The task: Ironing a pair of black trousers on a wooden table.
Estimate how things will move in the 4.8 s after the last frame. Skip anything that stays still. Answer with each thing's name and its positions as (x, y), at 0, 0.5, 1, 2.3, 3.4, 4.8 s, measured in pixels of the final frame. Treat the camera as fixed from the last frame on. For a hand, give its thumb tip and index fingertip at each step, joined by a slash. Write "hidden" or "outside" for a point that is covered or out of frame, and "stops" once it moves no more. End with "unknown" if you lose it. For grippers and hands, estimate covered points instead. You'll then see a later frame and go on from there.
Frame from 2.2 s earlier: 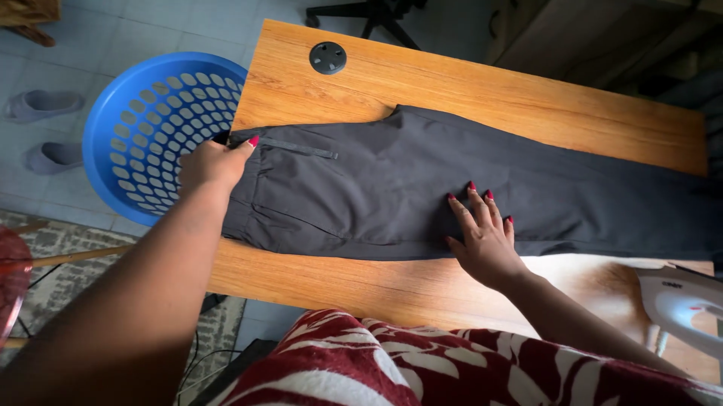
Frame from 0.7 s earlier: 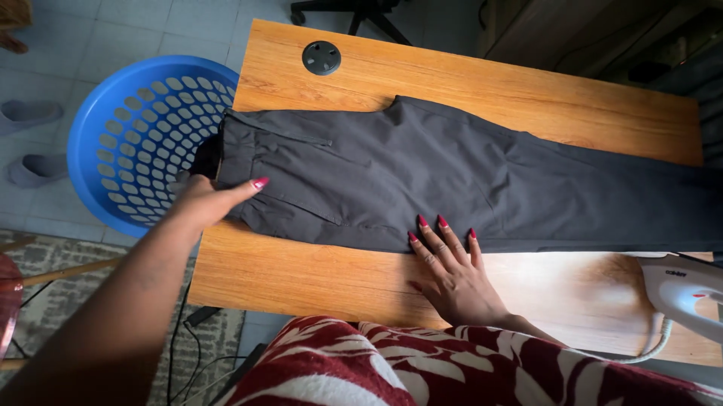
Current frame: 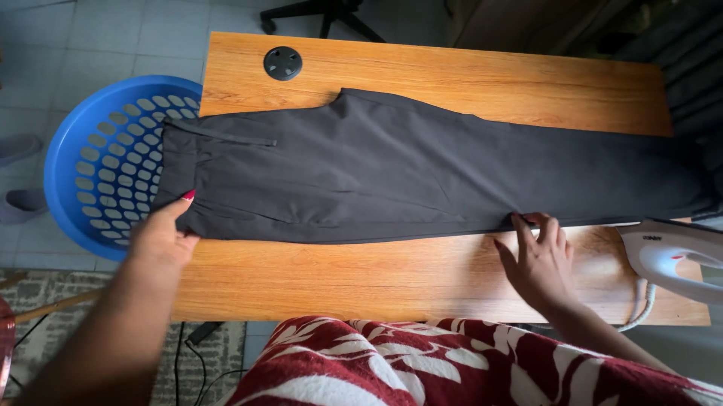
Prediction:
black trousers: (401, 169) (396, 167) (397, 162) (379, 175) (388, 184) (388, 184)
white clothes iron: (674, 256) (674, 256) hidden (481, 195) (418, 202) (447, 177)
left hand: (194, 200)/(186, 198) (258, 211)/(260, 220) (259, 212)/(256, 208) (264, 228)/(259, 222) (299, 242)/(309, 257) (331, 235)/(277, 163)
right hand: (498, 246)/(516, 215) (683, 291)/(676, 303) unknown

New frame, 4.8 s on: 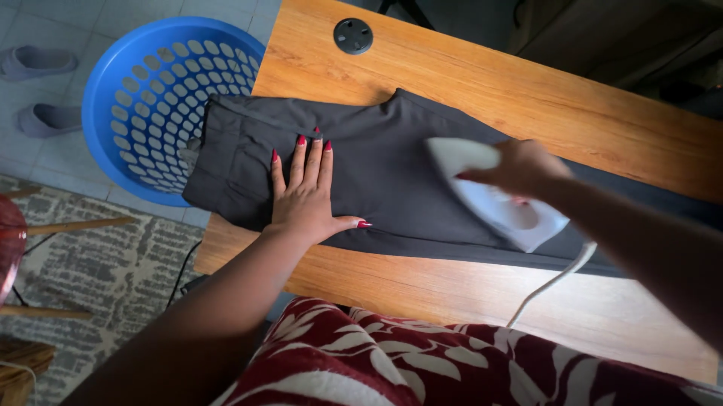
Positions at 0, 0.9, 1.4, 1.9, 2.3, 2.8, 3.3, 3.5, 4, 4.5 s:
white clothes iron: (499, 192) (525, 214) (564, 241) (572, 222) (563, 216) (598, 246) (649, 257) (636, 265) (666, 270) (697, 271)
left hand: (364, 225)/(326, 143) (415, 256)/(421, 192) (424, 243)/(427, 188) (439, 266)/(454, 210) (430, 271)/(440, 215) (434, 271)/(436, 215) (446, 250)/(426, 174) stops
right hand: (455, 189)/(484, 171) (491, 211)/(521, 189) (529, 248)/(546, 213) (531, 215)/(566, 206) (522, 205)/(559, 203) (562, 238)/(593, 221) (606, 249)/(638, 242) (605, 261)/(635, 244) (627, 272)/(652, 256) (659, 261)/(690, 257)

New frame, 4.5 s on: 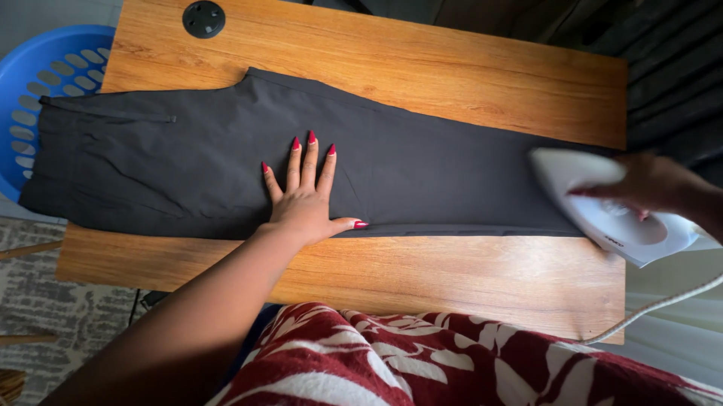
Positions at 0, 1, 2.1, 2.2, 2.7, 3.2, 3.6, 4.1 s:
white clothes iron: (612, 204) (441, 190) (396, 180) (392, 183) (396, 184) (394, 182) (376, 193) (341, 184)
left hand: (362, 226)/(331, 148) (340, 217)/(305, 142) (330, 219)/(285, 141) (330, 218)/(284, 140) (334, 221)/(293, 141) (317, 219)/(284, 144) (296, 221)/(261, 155) (299, 225)/(262, 152)
right hand: (577, 200)/(608, 192) (409, 208)/(424, 179) (354, 187)/(382, 167) (356, 190)/(380, 169) (361, 202)/(382, 172) (356, 184)/(367, 142) (340, 201)/(324, 162) (304, 185)/(289, 142)

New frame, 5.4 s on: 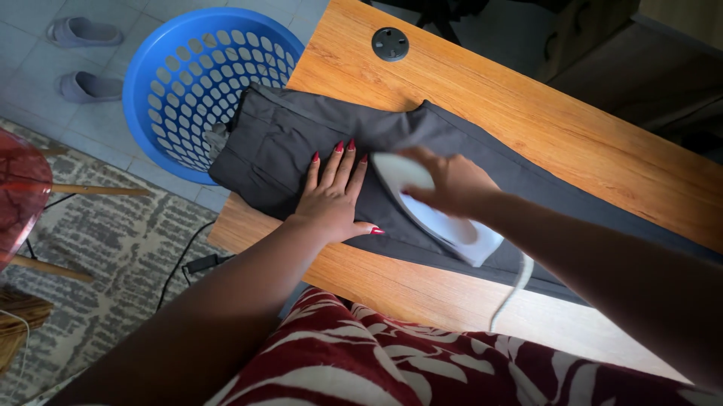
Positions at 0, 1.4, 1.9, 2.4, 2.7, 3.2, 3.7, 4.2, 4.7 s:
white clothes iron: (437, 208) (437, 221) (418, 191) (493, 233) (466, 220) (502, 234) (501, 240) (547, 264) (510, 232)
left hand: (376, 231)/(361, 157) (361, 223)/(321, 144) (360, 228)/(321, 147) (358, 230)/(322, 148) (358, 229)/(366, 168) (378, 234)/(381, 185) (420, 276)/(430, 218) (417, 282)/(430, 219) (424, 307)/(442, 243)
right hand: (402, 189)/(405, 150) (403, 219)/(392, 175) (384, 179)/(383, 139) (458, 217)/(460, 176) (427, 206)/(434, 166) (460, 219)/(464, 178) (472, 221)/(479, 179) (510, 250)/(509, 202) (478, 208)/(489, 170)

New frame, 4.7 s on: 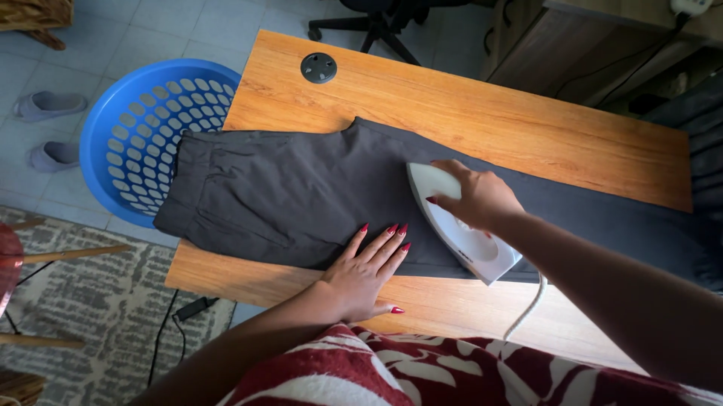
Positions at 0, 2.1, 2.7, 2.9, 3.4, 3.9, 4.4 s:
white clothes iron: (463, 222) (670, 278) (633, 271) (637, 273) (631, 283) (584, 287) (587, 287)
left hand: (397, 312)/(404, 245) (384, 259)/(357, 174) (422, 296)/(451, 252) (422, 296)/(450, 253) (418, 293)/(449, 250) (419, 294)/(447, 247) (420, 302)/(446, 254)
right hand: (428, 205)/(434, 166) (715, 230)/(709, 236) (692, 238)/(686, 241) (702, 244)/(696, 246) (691, 256)/(686, 259) (642, 255)/(633, 257) (609, 245)/(607, 247)

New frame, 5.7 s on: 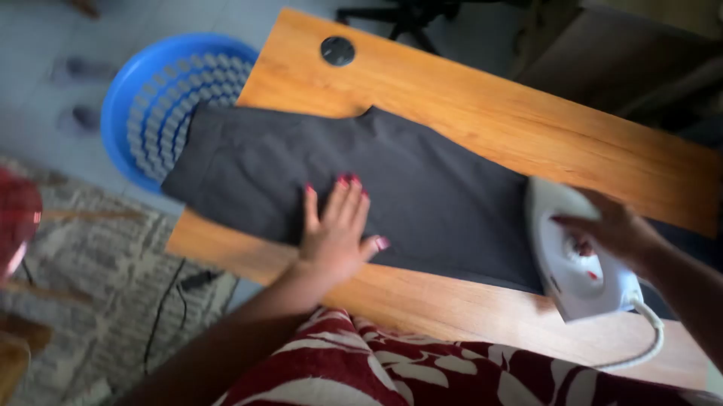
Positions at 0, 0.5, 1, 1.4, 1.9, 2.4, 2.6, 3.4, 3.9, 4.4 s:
white clothes iron: (578, 250) (493, 230) (441, 235) (436, 226) (421, 220) (435, 216) (432, 218) (385, 200) (375, 197) (410, 186)
left hand: (381, 249)/(368, 198) (341, 230)/(327, 181) (342, 236)/(326, 185) (328, 235)/(324, 188) (324, 236)/(321, 190) (349, 248)/(346, 197) (357, 267)/(353, 205) (343, 236)/(317, 190) (337, 239)/(309, 191) (335, 241)/(310, 193)
right hand: (555, 219)/(566, 193) (456, 214)/(458, 176) (407, 228)/(398, 190) (400, 216)/(397, 178) (381, 209)/(382, 170) (400, 198)/(407, 160) (396, 194)/(409, 158) (347, 190)/(356, 153) (333, 186)/(344, 149) (371, 173)/(385, 138)

